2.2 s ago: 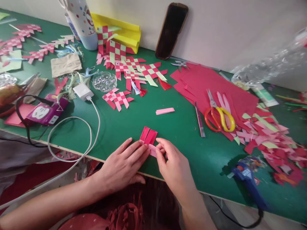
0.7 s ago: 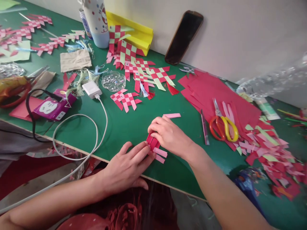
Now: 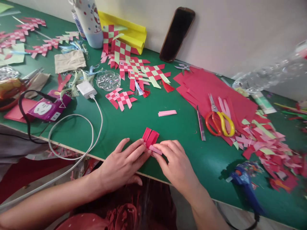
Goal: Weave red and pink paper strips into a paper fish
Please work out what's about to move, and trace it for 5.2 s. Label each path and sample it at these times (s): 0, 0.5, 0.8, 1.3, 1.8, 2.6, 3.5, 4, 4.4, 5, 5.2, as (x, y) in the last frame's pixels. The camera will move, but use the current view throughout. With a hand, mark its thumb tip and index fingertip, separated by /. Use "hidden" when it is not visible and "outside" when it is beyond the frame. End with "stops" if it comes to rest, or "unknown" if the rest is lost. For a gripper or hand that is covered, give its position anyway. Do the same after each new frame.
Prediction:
left hand: (144, 183)/(150, 151) (143, 182)/(150, 151) (142, 183)/(150, 151) (146, 183)/(152, 151) (150, 151)/(150, 152) (154, 149)/(156, 141) (153, 148)/(156, 141) (152, 148)/(156, 141) (145, 144)/(152, 142) (143, 169)/(147, 150) (144, 168)/(148, 151)
right hand: (154, 152)/(152, 148) (155, 147)/(153, 146) (154, 147)/(153, 149) (160, 149)/(158, 152) (159, 153)/(158, 148) (159, 149)/(158, 149) (160, 149)/(157, 142) (163, 155)/(156, 150) (157, 157)/(151, 150) stops

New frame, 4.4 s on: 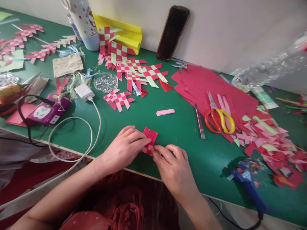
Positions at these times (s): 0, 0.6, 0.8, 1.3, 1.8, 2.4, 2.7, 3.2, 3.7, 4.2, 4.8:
folded pink paper strip: (166, 112) (166, 112) (166, 112) (166, 112) (166, 112) (166, 112) (166, 112) (166, 112) (165, 113) (173, 112) (176, 114)
left hand: (144, 144)/(151, 141) (143, 169)/(146, 150) (143, 168)/(147, 151) (147, 182)/(152, 153) (145, 182)/(152, 154) (142, 182)/(154, 157) (144, 179)/(155, 155) (146, 174)/(151, 150) (146, 174)/(151, 149) (147, 172)/(151, 149) (136, 164)/(145, 148)
right hand: (156, 157)/(150, 150) (155, 156)/(149, 149) (156, 156)/(149, 148) (165, 155)/(163, 150) (160, 150)/(162, 149) (166, 147)/(165, 146) (156, 149)/(156, 150) (171, 130)/(167, 126) (171, 114)/(166, 109) (171, 123)/(168, 115) (155, 156)/(147, 149)

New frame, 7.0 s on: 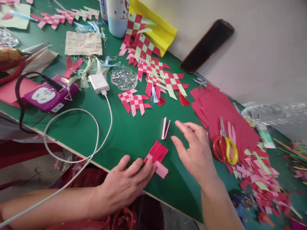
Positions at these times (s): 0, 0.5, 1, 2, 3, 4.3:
folded pink paper strip: (166, 128) (166, 128) (166, 128) (172, 139) (178, 156) (171, 148)
red and yellow scissors: (224, 145) (224, 145) (224, 145) (224, 145) (224, 145) (236, 140)
left hand: (146, 183)/(154, 168) (145, 178)/(153, 167) (145, 181)/(154, 169) (148, 185)/(154, 169) (147, 191)/(154, 167) (148, 190)/(153, 171)
right hand: (174, 136)/(174, 122) (153, 154)/(154, 156) (157, 160)/(150, 162) (173, 144)/(169, 143) (182, 158)/(182, 161) (237, 150)/(244, 143)

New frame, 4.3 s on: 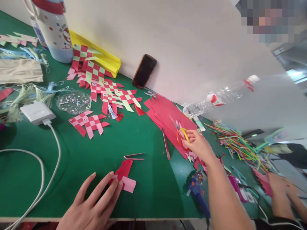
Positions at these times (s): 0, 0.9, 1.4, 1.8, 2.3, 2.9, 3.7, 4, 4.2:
folded pink paper strip: (134, 157) (134, 157) (134, 157) (134, 157) (130, 155) (137, 163) (121, 201) (143, 165) (140, 169)
red and yellow scissors: (181, 132) (183, 142) (179, 142) stops
right hand: (182, 139)/(185, 132) (189, 149)/(186, 141) (187, 134)/(187, 130) (156, 157)/(151, 150) (134, 155)/(130, 155) (138, 162)/(132, 163) (129, 184)/(121, 188) (145, 165)/(138, 160) (144, 168)/(136, 163)

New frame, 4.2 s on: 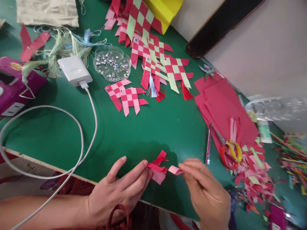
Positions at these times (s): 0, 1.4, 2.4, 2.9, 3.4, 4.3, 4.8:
red and pink woven paper piece: (158, 167) (153, 164) stops
folded pink paper strip: (176, 170) (156, 158) (154, 157) (154, 151) (155, 144) (158, 154) (154, 152)
left hand: (140, 190)/(151, 175) (142, 185)/(150, 174) (141, 186)/(150, 173) (140, 186)/(151, 174) (140, 185)/(151, 174) (141, 184)/(151, 174) (140, 182)/(151, 173)
right hand: (183, 171)/(178, 166) (161, 161)/(161, 148) (162, 157)/(161, 153) (164, 150)/(157, 151) (161, 138)/(156, 138) (167, 148)/(159, 152) (163, 156)/(160, 148)

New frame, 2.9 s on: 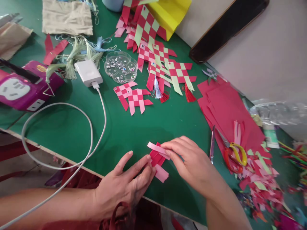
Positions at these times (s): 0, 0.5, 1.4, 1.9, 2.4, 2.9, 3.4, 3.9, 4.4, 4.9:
folded pink paper strip: (158, 149) (159, 143) (162, 153) (158, 151) (159, 151) (155, 157) (157, 156) (156, 159) (159, 162) (161, 163)
left hand: (144, 184)/(155, 172) (144, 183)/(154, 172) (144, 182)/(154, 172) (144, 179)/(154, 171) (145, 199)/(152, 170) (141, 201)/(153, 169) (143, 201)/(154, 170) (143, 200)/(154, 170) (145, 199)/(153, 171) (146, 197)/(154, 170)
right hand: (168, 149)/(161, 149) (165, 137)/(160, 137) (171, 147)/(163, 150) (167, 154)/(164, 147) (164, 158)/(161, 156) (164, 159)/(163, 165) (163, 160)/(164, 162) (162, 165)/(161, 167) (167, 163)/(161, 162) (170, 165)/(163, 165)

